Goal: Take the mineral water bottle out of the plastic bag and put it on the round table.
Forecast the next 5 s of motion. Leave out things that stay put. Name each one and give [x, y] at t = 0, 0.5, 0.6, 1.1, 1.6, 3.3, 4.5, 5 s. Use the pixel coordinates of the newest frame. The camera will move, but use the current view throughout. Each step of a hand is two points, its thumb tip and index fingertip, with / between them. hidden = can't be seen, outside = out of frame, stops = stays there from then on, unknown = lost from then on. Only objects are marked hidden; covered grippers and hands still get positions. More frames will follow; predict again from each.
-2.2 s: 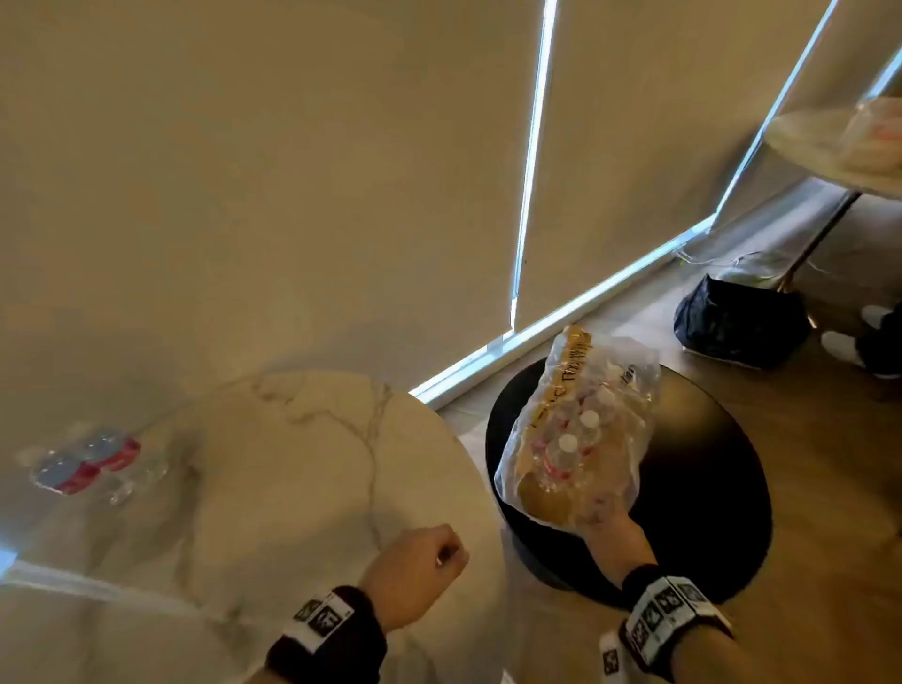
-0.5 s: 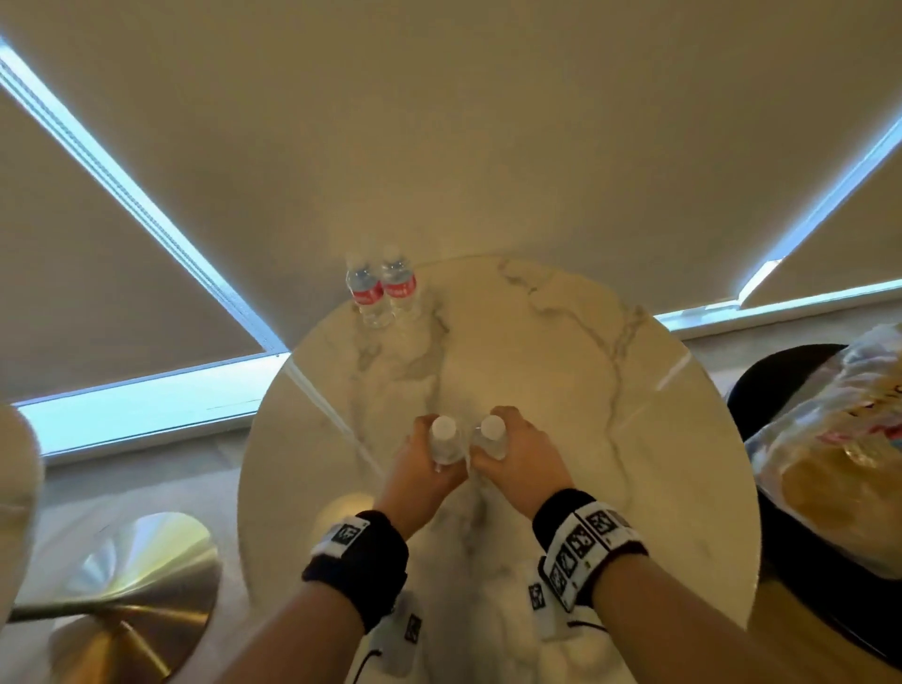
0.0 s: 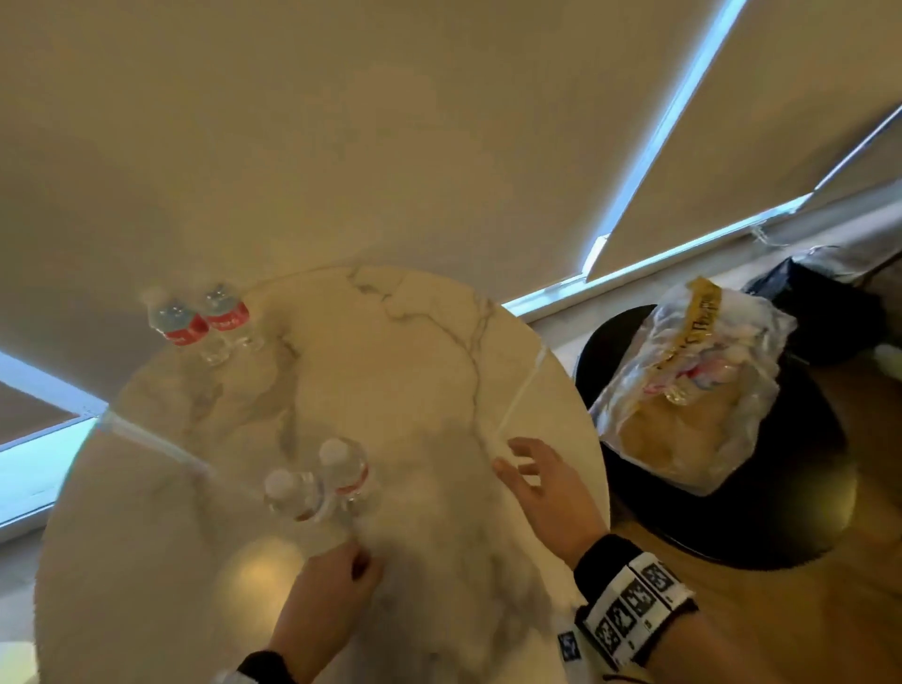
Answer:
small water bottle with red label: hidden hidden hidden [688, 379] [482, 516] hidden [311, 546] [311, 546]
small water bottle with red label: hidden [720, 365] [722, 365] [723, 391] [538, 497] hidden [365, 518] [365, 518]
small water bottle with red label: hidden hidden hidden hidden hidden [681, 368] [321, 612] [332, 606]
small water bottle with red label: hidden hidden hidden hidden hidden [718, 366] [389, 577] [391, 570]
left hand: [383, 559]/[368, 588] [680, 434]/[662, 428] [684, 427]/[648, 403] [695, 401]/[687, 353] [512, 532]/[480, 491] [702, 374]/[689, 362] [360, 616]/[323, 586] unknown
right hand: [495, 462]/[506, 443] [705, 386]/[722, 378] [699, 372]/[710, 364] [710, 397]/[716, 387] [524, 530]/[525, 483] [707, 378]/[708, 384] [363, 611]/[388, 559] [551, 522]/[561, 488]

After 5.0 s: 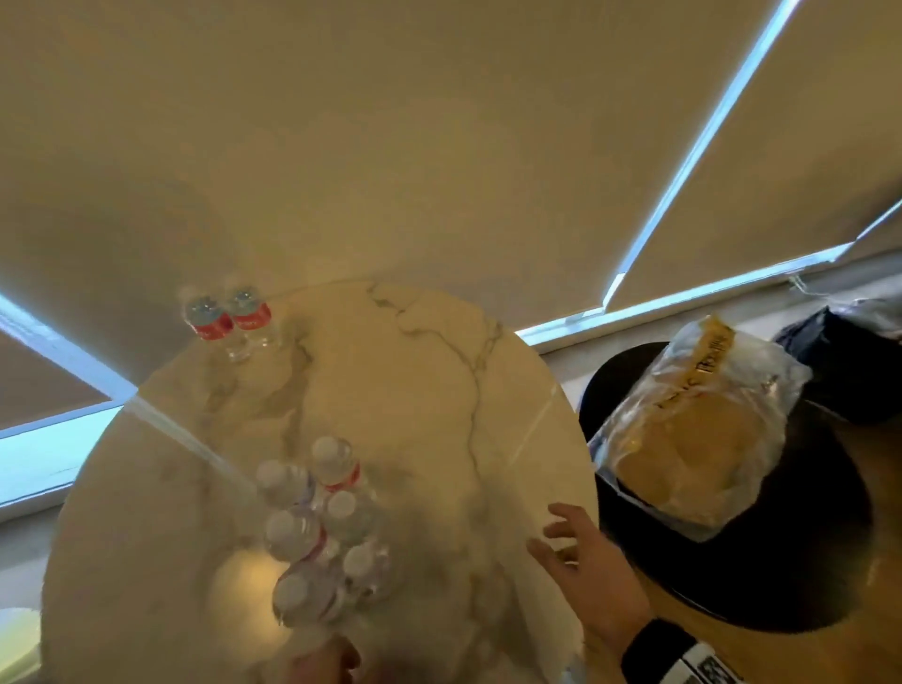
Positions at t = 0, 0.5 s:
right hand: [527, 540]/[542, 509] [728, 394]/[720, 398]

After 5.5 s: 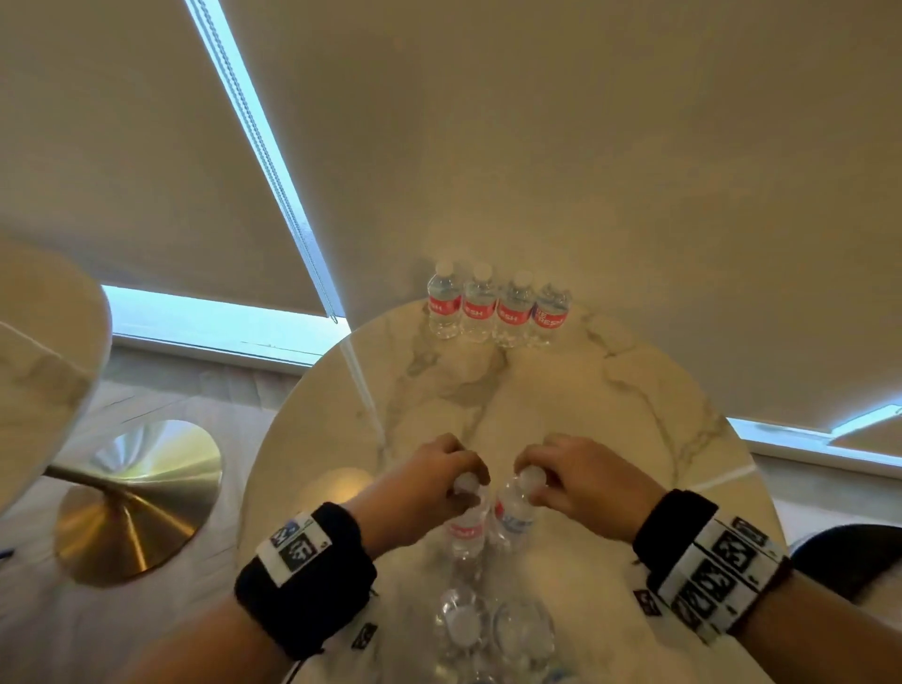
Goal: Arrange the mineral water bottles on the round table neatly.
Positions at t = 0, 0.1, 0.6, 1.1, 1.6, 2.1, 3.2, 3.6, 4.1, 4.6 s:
small water bottle with red label: [467, 519] [466, 462] [442, 336] [437, 333] [436, 324] stops
small water bottle with red label: [516, 508] [514, 451] [478, 343] [471, 335] stops
small water bottle with red label: [462, 621] [462, 621] [462, 621] [462, 621] [462, 621] [472, 618] [509, 344] stops
small water bottle with red label: [524, 632] [524, 632] [524, 632] [524, 632] [524, 632] [521, 615] [544, 340] stops
small water bottle with red label: outside outside outside outside outside outside outside outside [514, 679] [585, 408]
small water bottle with red label: outside outside outside outside outside outside outside outside outside [636, 401]
left hand: [477, 498]/[487, 476] [471, 437]/[478, 418] [447, 308]/[453, 296] [442, 307]/[451, 295] [452, 408]/[454, 375] [480, 631]/[492, 581] [525, 323]/[509, 307] [519, 536]/[519, 511] outside/[545, 681] [615, 398]/[614, 370]
right hand: [527, 502]/[515, 477] [524, 441]/[515, 420] [486, 328]/[469, 316] [484, 316]/[469, 318] [494, 444]/[487, 425] [535, 641]/[521, 604] [552, 341]/[552, 302] [564, 585]/[559, 555] outside [660, 389]/[664, 370]

